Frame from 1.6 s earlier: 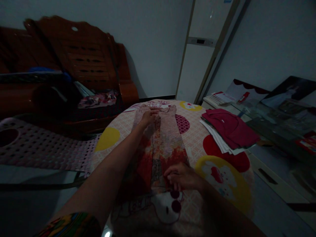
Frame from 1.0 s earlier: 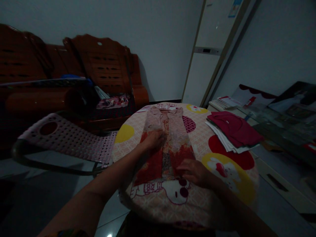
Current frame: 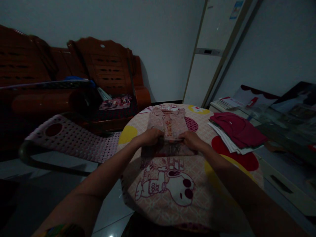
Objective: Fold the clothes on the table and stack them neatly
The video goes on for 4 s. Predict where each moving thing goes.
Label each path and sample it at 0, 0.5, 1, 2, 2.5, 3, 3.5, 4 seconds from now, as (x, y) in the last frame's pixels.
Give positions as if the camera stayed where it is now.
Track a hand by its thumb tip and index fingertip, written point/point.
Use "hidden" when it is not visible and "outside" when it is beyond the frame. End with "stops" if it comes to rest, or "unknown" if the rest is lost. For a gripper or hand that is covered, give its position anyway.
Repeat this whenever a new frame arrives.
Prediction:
pink floral shirt: (167, 132) (167, 127) (179, 139) (180, 155) (180, 156) (179, 155) (176, 152) (176, 154)
left hand: (156, 139)/(161, 141) (157, 146)/(163, 140) (167, 162)/(171, 168) (162, 116)/(160, 117) (162, 115)/(161, 114) (161, 114)/(160, 115) (156, 118)/(158, 116) (159, 116)/(159, 116)
right hand: (184, 141)/(179, 143) (186, 144)/(180, 144) (202, 161)/(202, 165) unknown

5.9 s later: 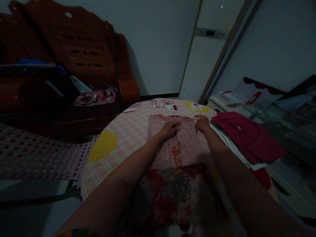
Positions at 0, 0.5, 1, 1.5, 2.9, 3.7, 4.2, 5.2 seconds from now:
pink floral shirt: (178, 165) (177, 165) (177, 165) (175, 162) (176, 164) (176, 147) (175, 142) (173, 142)
left hand: (178, 129)/(183, 122) (177, 127)/(184, 122) (178, 130)/(179, 126) (167, 127)/(169, 125) (162, 182)/(162, 174) (164, 127)/(165, 123) (163, 122)/(163, 120) (162, 128)/(163, 120)
right hand: (197, 121)/(194, 117) (195, 119)/(194, 117) (192, 119)/(190, 117) (192, 143)/(187, 141) (188, 178)/(189, 175) (186, 129)/(186, 125) (182, 122)/(183, 119) (187, 131)/(186, 125)

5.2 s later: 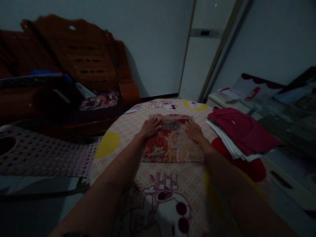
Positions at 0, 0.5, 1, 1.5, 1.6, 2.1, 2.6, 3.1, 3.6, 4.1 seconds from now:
pink floral shirt: (172, 139) (173, 139) (173, 140) (173, 138) (173, 136) (174, 145) stops
left hand: (161, 126)/(161, 119) (151, 119)/(147, 118) (152, 119)/(150, 120) unknown
right hand: (185, 128)/(184, 123) (191, 123)/(193, 122) (188, 121)/(190, 120) (191, 120)/(193, 116) (195, 123)/(196, 119) (197, 139)/(196, 137) (199, 141)/(197, 138) (188, 150)/(187, 152) (192, 149)/(190, 152) (181, 139)/(178, 131)

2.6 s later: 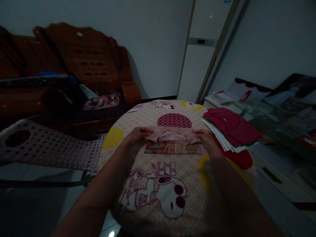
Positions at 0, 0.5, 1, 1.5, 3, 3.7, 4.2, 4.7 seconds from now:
pink floral shirt: (173, 140) (173, 141) (173, 140) (173, 141) (171, 142) (172, 140) (219, 123) (233, 127)
left hand: (152, 136)/(152, 134) (158, 146)/(160, 145) (158, 143)/(157, 145) (168, 137)/(171, 130) (153, 129)/(149, 128) (151, 128)/(148, 130) (192, 99)/(192, 99) (225, 107)/(227, 101)
right hand: (195, 137)/(193, 134) (184, 144)/(184, 146) (188, 143)/(187, 146) (178, 135)/(176, 129) (189, 133)/(190, 131) (195, 131)/(197, 130) (244, 127)/(250, 127) (262, 132)/(268, 132)

